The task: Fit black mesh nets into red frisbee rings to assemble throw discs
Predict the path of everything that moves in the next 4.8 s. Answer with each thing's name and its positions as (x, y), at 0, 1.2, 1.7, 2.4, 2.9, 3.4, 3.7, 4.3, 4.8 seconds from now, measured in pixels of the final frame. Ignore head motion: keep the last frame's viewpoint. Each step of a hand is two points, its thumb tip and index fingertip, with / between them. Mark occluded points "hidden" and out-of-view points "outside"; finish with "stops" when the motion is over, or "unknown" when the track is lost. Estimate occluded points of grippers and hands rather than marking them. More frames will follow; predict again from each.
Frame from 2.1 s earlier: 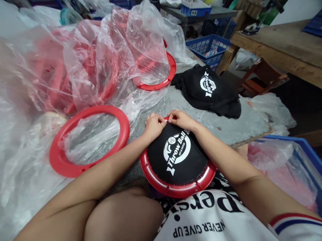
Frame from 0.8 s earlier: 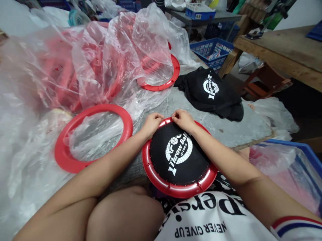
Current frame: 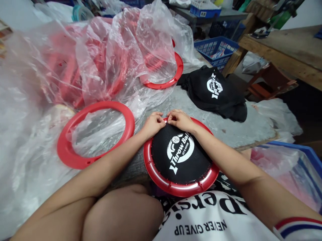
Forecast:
red ring with black printed mesh: (182, 156) (182, 156) (180, 149) (181, 146) (180, 144) (179, 141) (180, 143) (180, 146) (198, 139)
red plastic frisbee ring: (162, 68) (162, 68) (162, 68) (159, 69) (191, 59) (191, 142) (181, 146) (182, 149) (201, 143)
left hand: (164, 124)/(164, 124) (159, 120)/(162, 115) (159, 123)/(162, 120) (156, 124)/(157, 124) (156, 124)/(157, 124) (151, 120)/(153, 120) (148, 119)/(151, 117) (152, 122)/(154, 121) (155, 119)/(154, 112)
right hand: (169, 122)/(169, 122) (169, 116)/(168, 116) (162, 114)/(162, 115) (167, 84)/(167, 84) (213, 58)/(204, 59) (223, 120)/(224, 119) (208, 130)/(206, 126) (206, 131)/(209, 127) (232, 120)/(227, 115)

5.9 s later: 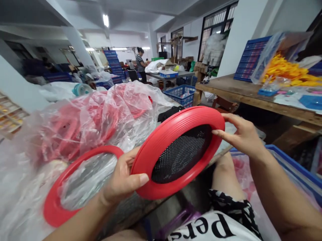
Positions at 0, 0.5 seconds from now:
red ring with black printed mesh: (180, 154) (203, 181)
red plastic frisbee ring: (179, 151) (202, 180)
left hand: (151, 174)/(159, 149) (166, 173)/(163, 149)
right hand: (211, 132)/(213, 117) (219, 163)/(216, 153)

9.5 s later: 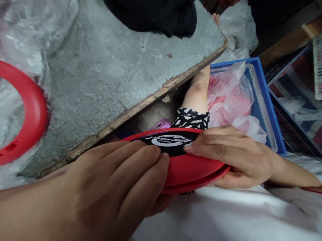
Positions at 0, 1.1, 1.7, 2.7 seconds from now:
red ring with black printed mesh: (169, 151) (159, 153) (177, 133) (203, 132)
red plastic frisbee ring: (169, 157) (159, 159) (177, 132) (202, 136)
left hand: (162, 194)/(169, 172) (164, 198)/(180, 185) (166, 146)/(166, 127) (176, 139)/(183, 131)
right hand: (207, 181)/(185, 152) (208, 185)/(184, 157) (206, 148)/(186, 118) (237, 138)/(224, 145)

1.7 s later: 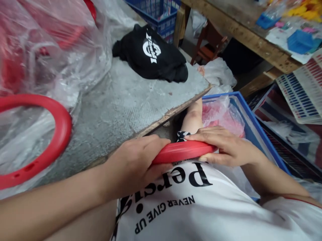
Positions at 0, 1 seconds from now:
red ring with black printed mesh: (179, 152) (198, 151)
red plastic frisbee ring: (179, 151) (198, 154)
left hand: (170, 163)/(170, 147) (178, 157)/(183, 150)
right hand: (201, 163)/(185, 140) (221, 154)/(217, 162)

